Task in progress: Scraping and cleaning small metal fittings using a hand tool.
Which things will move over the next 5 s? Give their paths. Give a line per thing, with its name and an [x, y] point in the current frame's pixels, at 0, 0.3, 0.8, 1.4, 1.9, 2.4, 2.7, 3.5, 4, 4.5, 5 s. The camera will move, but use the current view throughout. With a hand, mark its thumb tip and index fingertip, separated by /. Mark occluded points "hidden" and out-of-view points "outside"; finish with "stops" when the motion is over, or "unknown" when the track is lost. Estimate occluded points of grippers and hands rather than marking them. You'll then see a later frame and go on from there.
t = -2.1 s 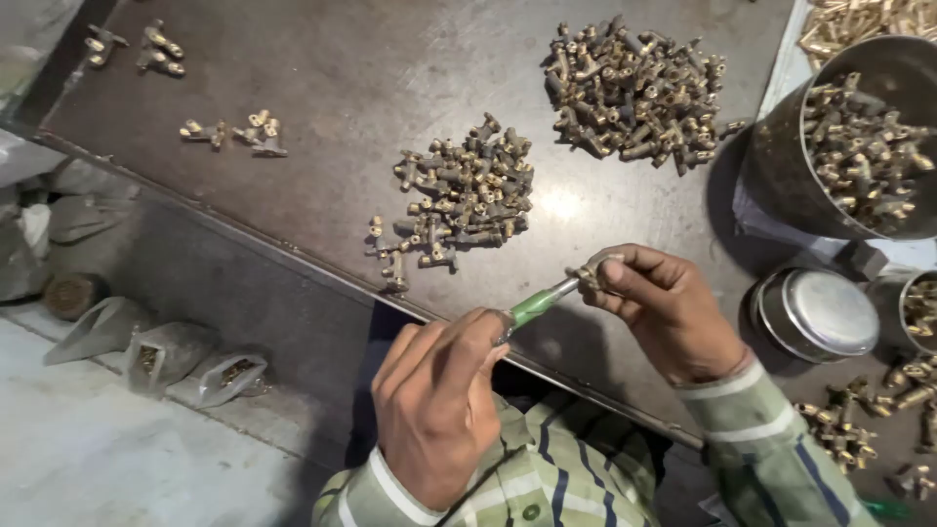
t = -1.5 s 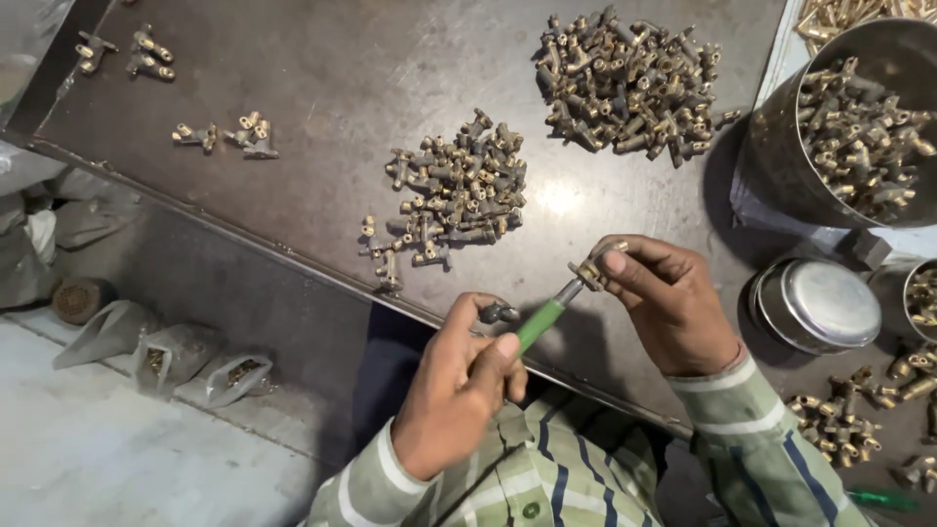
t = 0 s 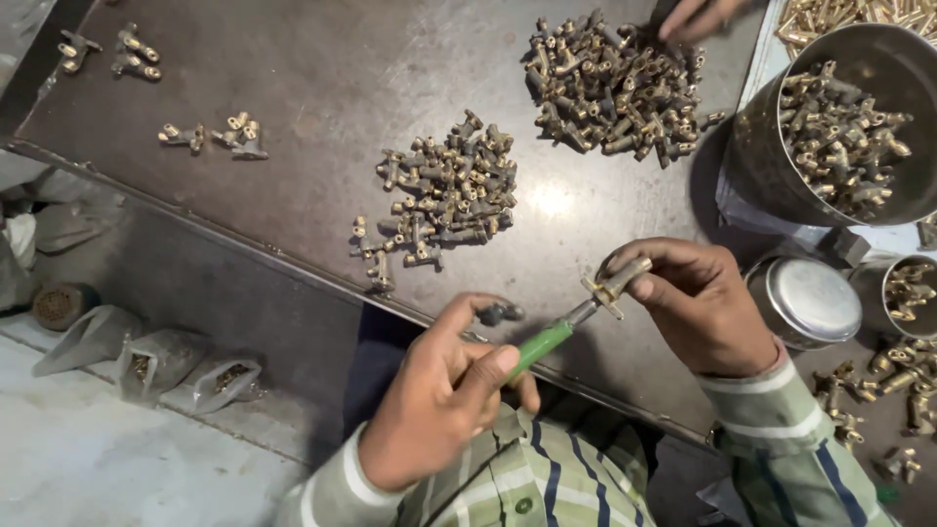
green-handled hand tool: [539, 346] [517, 332] [585, 301] [265, 322] [431, 336] [474, 320] [391, 386] [529, 352] [601, 349] [524, 320] [535, 317]
small brass valve fitting: [615, 283] [591, 292] [602, 298] hidden hidden hidden hidden hidden hidden hidden hidden
small brass valve fitting: [379, 272] [379, 272] [379, 272] [371, 284] [498, 267] [526, 273] [443, 308] [563, 349] [638, 324] [638, 274] [632, 267]
left hand: [512, 352]/[515, 321] [502, 355]/[498, 306] [563, 318]/[561, 257] [250, 355]/[215, 334] [417, 357]/[389, 314] [448, 358]/[451, 316] [388, 401]/[364, 374] [513, 352]/[516, 304] [552, 375]/[529, 288] [498, 342]/[481, 293] [491, 353]/[492, 305]
right hand: [640, 288]/[622, 262] [614, 286]/[593, 274] [614, 283]/[590, 285] [406, 299]/[388, 275] [524, 283]/[518, 278] [531, 299]/[534, 292] [484, 339]/[477, 321] [564, 316]/[531, 302] [603, 307]/[588, 291] [670, 250]/[638, 235] [668, 242]/[635, 244]

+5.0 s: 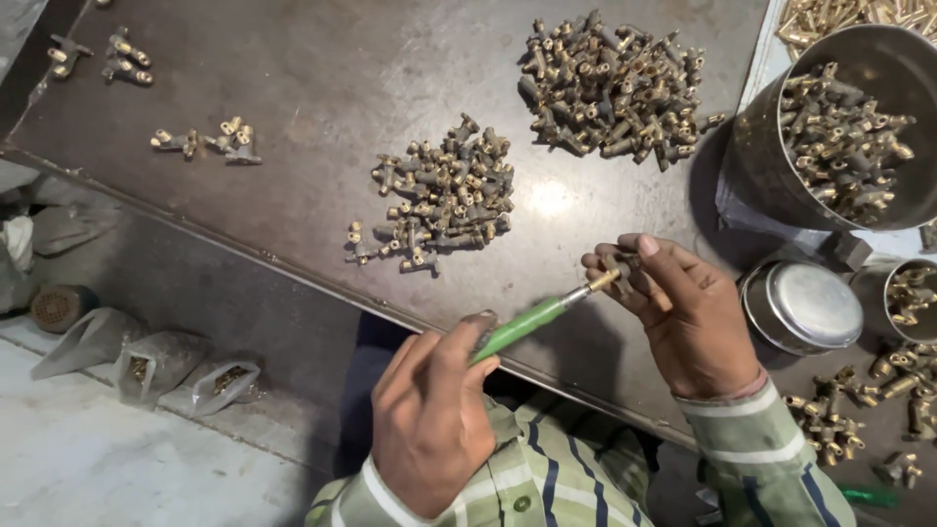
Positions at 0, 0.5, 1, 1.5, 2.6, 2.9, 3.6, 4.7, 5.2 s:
green-handled hand tool: [521, 325] [516, 330] [262, 291] [352, 329] [424, 401] [394, 412] [509, 352] [634, 404] [633, 405]
small brass valve fitting: [622, 272] [578, 294] [285, 213] [189, 149] stops
small brass valve fitting: [419, 263] [419, 263] [419, 263] [426, 266] [466, 349] [450, 352] [559, 373] hidden hidden
left hand: [478, 361]/[478, 313] [467, 381]/[486, 318] [277, 320]/[233, 278] [349, 354]/[315, 310] [404, 416]/[390, 381] [395, 416]/[369, 378] [500, 354]/[479, 298] [485, 368]/[516, 288] [464, 348]/[514, 283]
right hand: [657, 248]/[625, 249] [591, 263]/[570, 291] [530, 282]/[518, 283] [437, 278]/[444, 266] [461, 360]/[445, 348] [455, 357]/[434, 320] [543, 326]/[519, 322] [597, 348]/[561, 320] [597, 343]/[555, 320]

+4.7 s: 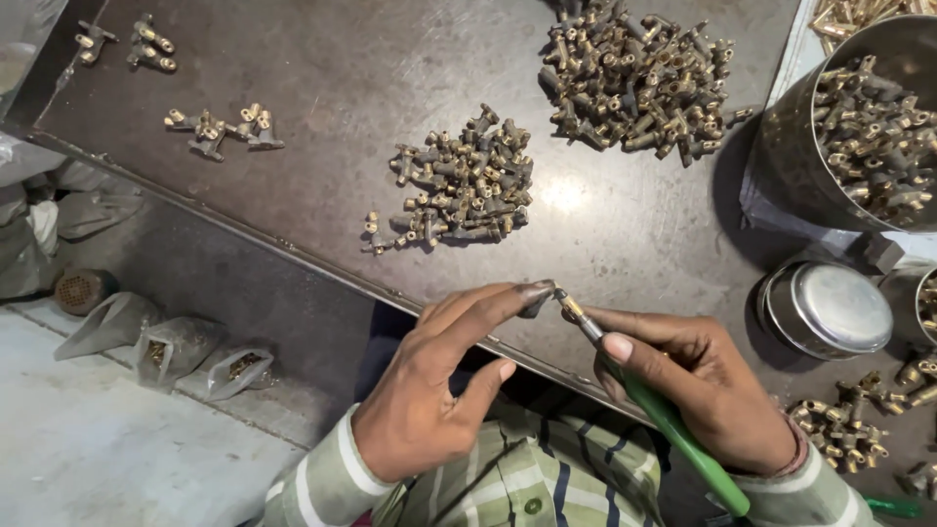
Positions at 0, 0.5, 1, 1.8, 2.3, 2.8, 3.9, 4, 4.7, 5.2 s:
green-handled hand tool: [654, 408] [654, 410] [650, 403] [481, 318] [513, 323] [517, 318] [532, 327] [531, 335] [538, 356] [524, 340]
small brass valve fitting: hidden hidden hidden [613, 266] [611, 272] [614, 273] [630, 256] [615, 276] [726, 229] [620, 300]
left hand: [502, 370]/[534, 289] [481, 349]/[533, 285] [468, 353]/[527, 300] [451, 332]/[428, 294] [488, 336]/[467, 284] [493, 343]/[479, 298] [505, 341]/[493, 299] [515, 343]/[499, 296] [509, 353]/[522, 325] [504, 360]/[492, 319]
right hand: [617, 350]/[578, 321] [617, 345]/[573, 321] [617, 332]/[567, 316] [642, 247]/[604, 232] [648, 265]/[613, 238] [652, 264]/[621, 254] [663, 252]/[635, 240] [639, 271]/[606, 252] [750, 254]/[730, 260] [665, 271]/[613, 272]

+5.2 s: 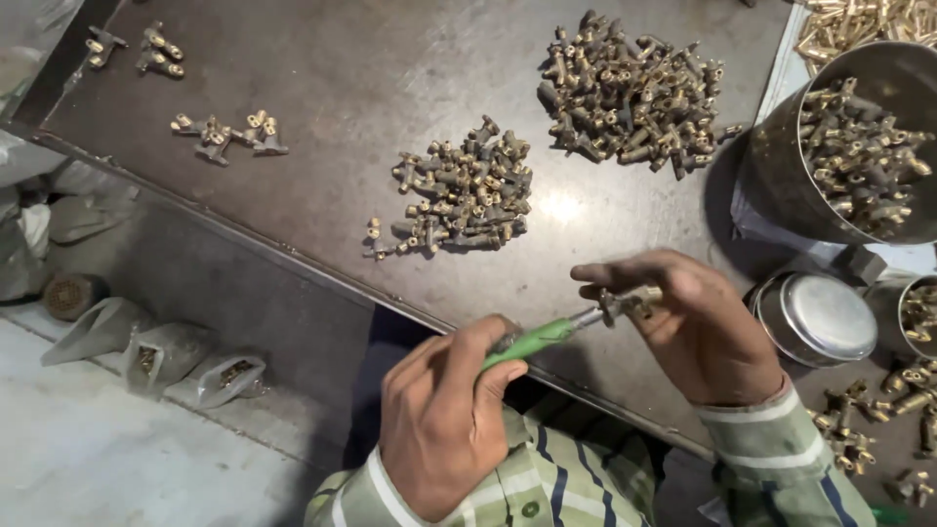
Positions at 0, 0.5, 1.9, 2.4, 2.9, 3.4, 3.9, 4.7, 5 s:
green-handled hand tool: [530, 341] [538, 335] [423, 321] [475, 304] [380, 373] [514, 351] [649, 406] [650, 410] [632, 404]
small brass valve fitting: [625, 303] [667, 282] hidden hidden hidden hidden hidden hidden hidden
small brass valve fitting: hidden hidden [506, 241] [516, 272] [430, 316] [606, 335] hidden hidden hidden
left hand: [510, 360]/[500, 319] [520, 348]/[495, 286] [412, 337]/[380, 298] [446, 364]/[455, 308] [368, 391]/[356, 360] [495, 354]/[493, 303] [510, 380]/[508, 289] [483, 355]/[548, 292] [483, 359]/[547, 294]
right hand: [667, 278]/[616, 277] [686, 283]/[669, 266] [518, 253]/[515, 249] [520, 304]/[525, 287] [496, 295]/[488, 282] [615, 290]/[580, 282] [610, 351]/[587, 311] [611, 356]/[584, 323] [594, 343]/[569, 305]

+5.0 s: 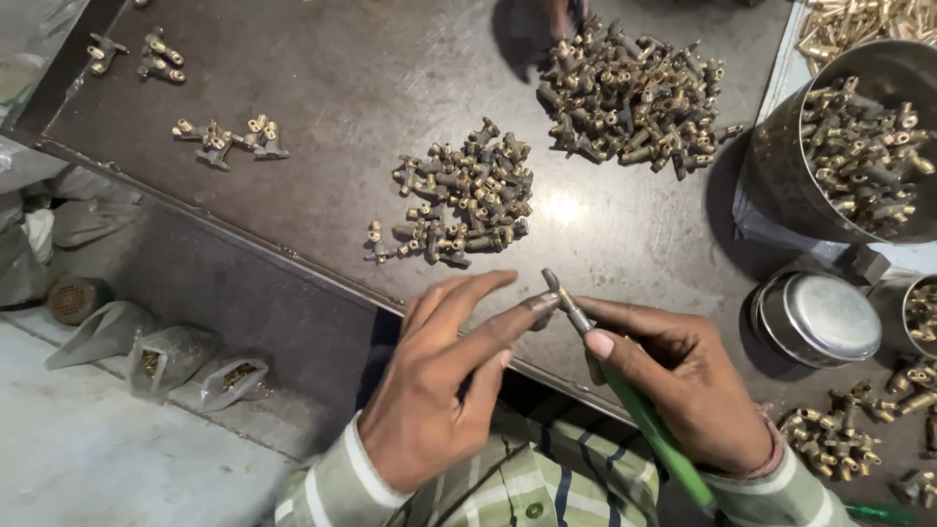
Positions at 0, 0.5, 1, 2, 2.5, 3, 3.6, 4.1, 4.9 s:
green-handled hand tool: [635, 405] [484, 311] [537, 334] [519, 331] [515, 326] [548, 346] [539, 341] [540, 359] [509, 341]
small brass valve fitting: hidden [601, 271] [620, 292] [596, 284] [599, 275] [617, 277] [620, 285] [624, 293] [610, 298]
left hand: [485, 361]/[550, 296] [451, 335]/[439, 296] [493, 346]/[482, 302] [482, 349]/[471, 306] [470, 336]/[457, 302] [521, 351]/[526, 340] [515, 347]/[502, 304] [511, 361]/[521, 336] [489, 354]/[481, 313]
right hand: [597, 344]/[571, 306] [623, 258]/[591, 237] [676, 273]/[679, 293] [628, 273]/[605, 256] [624, 271]/[601, 262] [643, 265]/[623, 260] [626, 272]/[605, 254] [640, 284]/[622, 271] [631, 295]/[610, 284]

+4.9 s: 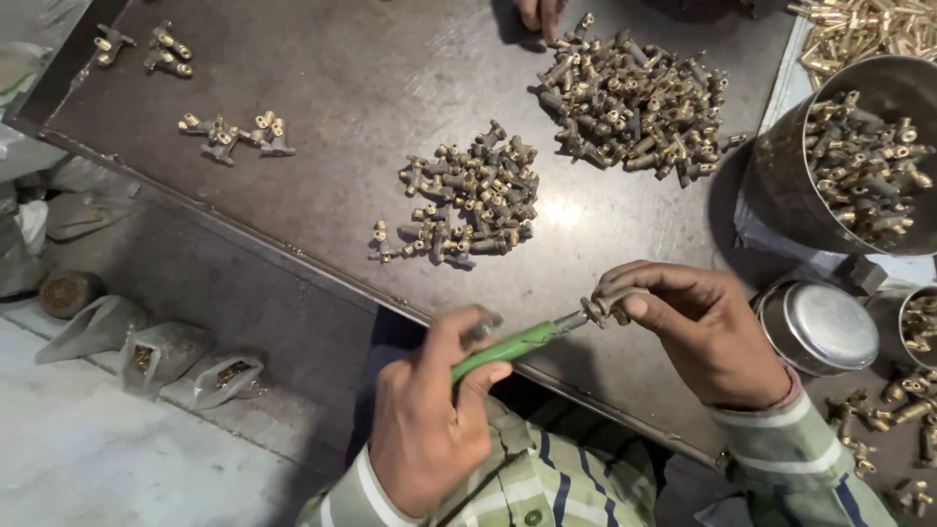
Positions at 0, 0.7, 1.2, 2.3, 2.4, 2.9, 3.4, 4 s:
green-handled hand tool: [511, 347] [517, 334] [415, 342] [481, 339] [460, 347] [391, 369] [502, 362] [651, 412]
small brass valve fitting: [512, 236] [512, 236] [506, 234] [543, 317] [524, 319] [428, 328] [613, 291] hidden
left hand: [490, 360]/[483, 319] [503, 347]/[486, 302] [404, 356]/[382, 323] [483, 387]/[495, 334] [451, 396]/[470, 341] [377, 388]/[368, 360] [487, 357]/[493, 318] [514, 382]/[521, 290]
right hand: [631, 301]/[609, 290] [936, 200]/[922, 163] [512, 233]/[526, 228] [559, 321]/[535, 299] [540, 326]/[517, 307] [510, 282]/[500, 274] [635, 246]/[604, 259] [612, 356]/[586, 317]

